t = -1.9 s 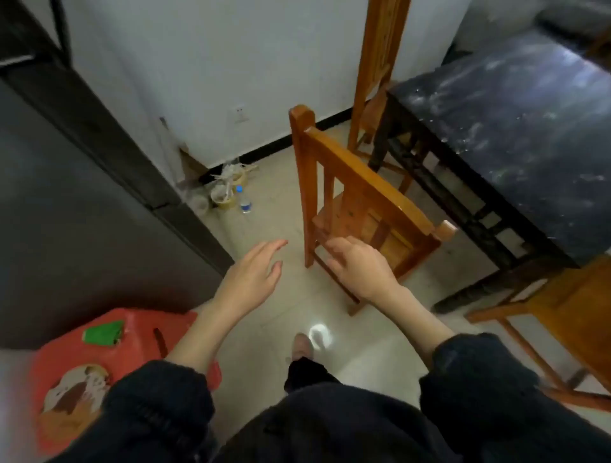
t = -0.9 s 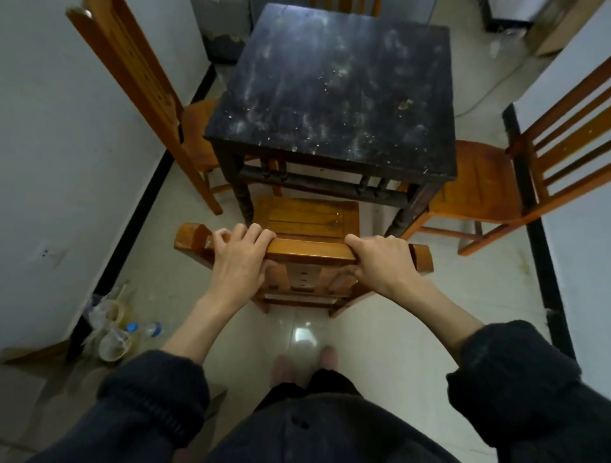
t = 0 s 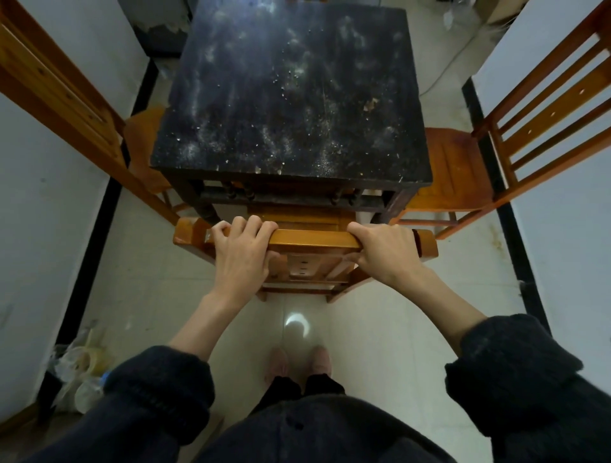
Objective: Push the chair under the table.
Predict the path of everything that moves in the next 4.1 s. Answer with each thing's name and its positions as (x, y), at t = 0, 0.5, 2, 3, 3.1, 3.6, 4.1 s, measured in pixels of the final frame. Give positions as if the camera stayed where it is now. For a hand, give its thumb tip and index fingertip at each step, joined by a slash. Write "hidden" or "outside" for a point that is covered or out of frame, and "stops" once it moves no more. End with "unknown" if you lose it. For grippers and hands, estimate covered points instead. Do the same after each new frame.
wooden slat-back chair: (304, 260) (306, 252) (402, 212) stops
reddish wooden slat-back chair: (487, 172) (487, 172) (487, 172) (466, 145) (462, 143) (432, 143) (429, 147)
left hand: (270, 254)/(269, 230) (274, 245)/(272, 221) outside/(610, 157) outside outside (580, 49)/(560, 32) (564, 45)/(552, 39)
right hand: (340, 248)/(345, 236) (343, 238)/(349, 225) outside outside outside/(605, 41) (565, 35)/(559, 25) (551, 36)/(544, 25)

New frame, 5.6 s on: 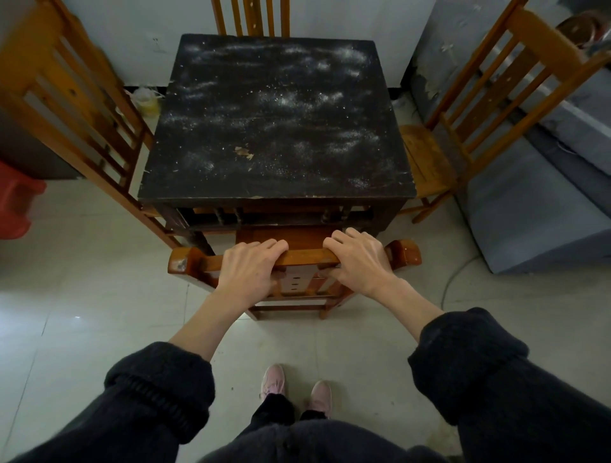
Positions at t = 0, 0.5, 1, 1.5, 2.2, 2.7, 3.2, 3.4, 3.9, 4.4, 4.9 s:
reddish wooden slat-back chair: (296, 272) (299, 268) (296, 270) (280, 307) stops
wooden slat-back chair: (458, 134) (458, 134) (458, 134) (458, 134) (458, 134) (458, 134) (453, 122) (447, 122) (439, 126) (424, 140) (415, 137)
left hand: (290, 268)/(288, 245) (290, 264)/(287, 243) (291, 262)/(288, 249) (405, 207)/(398, 203) (469, 137)/(461, 138) (494, 83)/(482, 86) (559, 39)/(525, 54) (549, 55)/(523, 53) (538, 57)/(517, 45) (511, 72)/(501, 62) (495, 60)/(483, 52)
right hand: (322, 269)/(326, 252) (321, 267)/(324, 244) (327, 260)/(329, 250) (459, 208)/(449, 203) (516, 115)/(504, 115) (516, 57)/(506, 61) (534, 32)/(548, 27) (541, 29)/(534, 37) (528, 46)/(518, 37) (516, 61)/(511, 48) (498, 48)/(490, 38)

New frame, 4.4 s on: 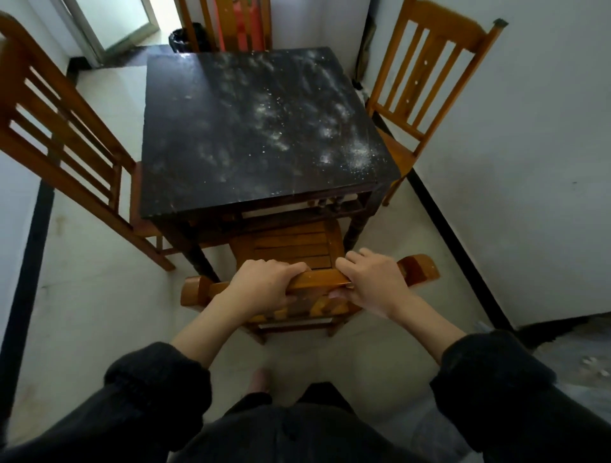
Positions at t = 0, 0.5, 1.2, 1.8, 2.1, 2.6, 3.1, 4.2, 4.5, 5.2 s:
wooden slat-back chair: (301, 282) (308, 271) (303, 262) (300, 260) (299, 257) (314, 257) stops
wooden chair with black-capped post: (403, 115) (403, 115) (403, 115) (403, 115) (403, 115) (403, 115) (403, 115) (403, 115) (396, 104) (390, 119)
left hand: (303, 289)/(312, 266) (324, 263)/(329, 239) (312, 235)/(314, 215) (304, 234)/(308, 216) (304, 234)/(308, 216) (327, 203)/(325, 197) (437, 147)/(433, 146) (467, 38)/(458, 40) (480, 12)/(455, 11) (476, 39)/(446, 29)
right hand: (329, 295)/(345, 277) (349, 264)/(360, 246) (334, 239)/(343, 219) (329, 236)/(337, 215) (329, 237)/(337, 215) (364, 191)/(361, 187) (472, 154)/(465, 152) (474, 6)/(467, 12) (452, 6)/(449, 23) (445, 32)/(437, 25)

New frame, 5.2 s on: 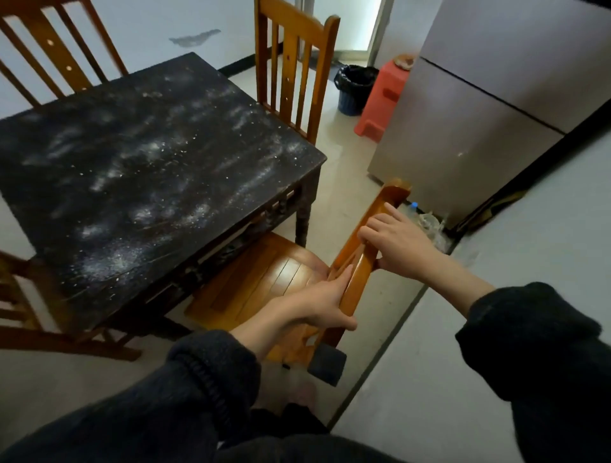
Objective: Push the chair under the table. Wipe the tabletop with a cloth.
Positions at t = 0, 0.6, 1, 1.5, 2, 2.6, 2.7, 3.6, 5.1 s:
wooden chair with black-capped post: (305, 286) (286, 303) (288, 306) (286, 293) (283, 287) (282, 284) (282, 281) (275, 272) hidden
left hand: (358, 323)/(355, 260) (326, 328)/(320, 306) (340, 292)/(330, 279) (323, 273)/(322, 255) (312, 265)/(312, 244) (310, 255)/(308, 233) (310, 252)/(308, 230) (305, 241)/(299, 222) (374, 77)/(369, 77)
right hand: (364, 263)/(357, 242) (334, 290)/(339, 273) (339, 279)/(347, 266) (330, 270)/(339, 260) (320, 266)/(323, 253) (320, 253)/(326, 241) (321, 250)/(325, 239) (311, 237)/(312, 226) (398, 75)/(394, 80)

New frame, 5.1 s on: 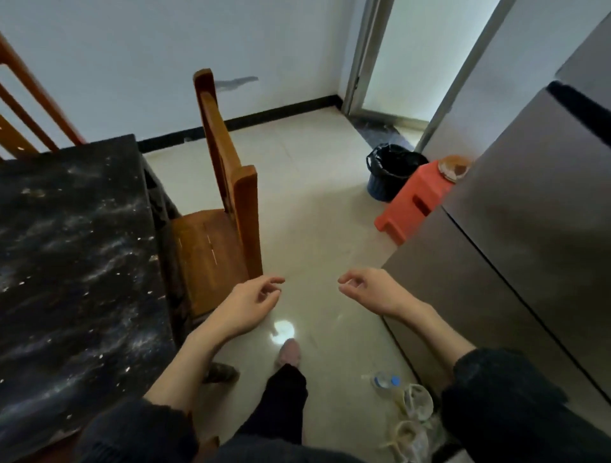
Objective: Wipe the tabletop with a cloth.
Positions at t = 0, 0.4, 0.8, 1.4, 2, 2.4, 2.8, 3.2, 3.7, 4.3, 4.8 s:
green cloth: hidden (464, 193) (464, 193) (464, 193) (458, 161) (401, 78) (303, 37) (228, 25) (163, 18) (100, 74) (38, 122)
left hand: (283, 287)/(288, 274) (381, 140)/(385, 141) (394, 114)/(401, 120) (427, 150)/(438, 150) (432, 155)/(438, 152) (399, 75)/(401, 74) (300, 31)/(301, 35) (217, 20)/(221, 26) (150, 8)/(155, 6) (79, 70)/(82, 75) (37, 121)/(38, 121)
right hand: (339, 285)/(338, 283) (405, 165)/(401, 170) (429, 140)/(425, 146) (457, 172)/(462, 177) (461, 157)/(465, 160) (409, 79)/(404, 77) (313, 37)/(307, 39) (230, 14)/(229, 21) (154, 14)/(152, 19) (88, 77)/(82, 80) (46, 113)/(38, 128)

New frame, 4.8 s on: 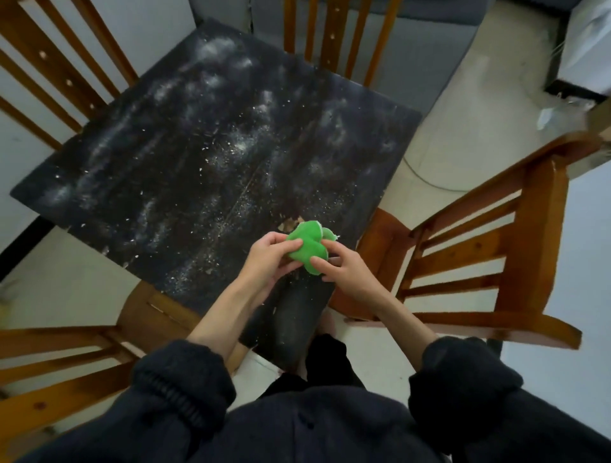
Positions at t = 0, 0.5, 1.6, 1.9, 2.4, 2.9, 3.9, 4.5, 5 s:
green cloth: (310, 245) (339, 174) (362, 121) (382, 114) (404, 109) (401, 112) (333, 169) (366, 120) (391, 94)
left hand: (300, 243)/(295, 242) (327, 168)/(329, 155) (354, 109)/(351, 113) (358, 118)/(365, 125) (298, 135)/(292, 121) stops
right hand: (309, 259)/(309, 242) (337, 173)/(329, 172) (373, 109)/(360, 109) (378, 104)/(378, 100) (405, 111)/(407, 103) (394, 112)/(399, 104) (336, 170)/(328, 163) (369, 121)/(365, 113) (390, 91)/(392, 96)

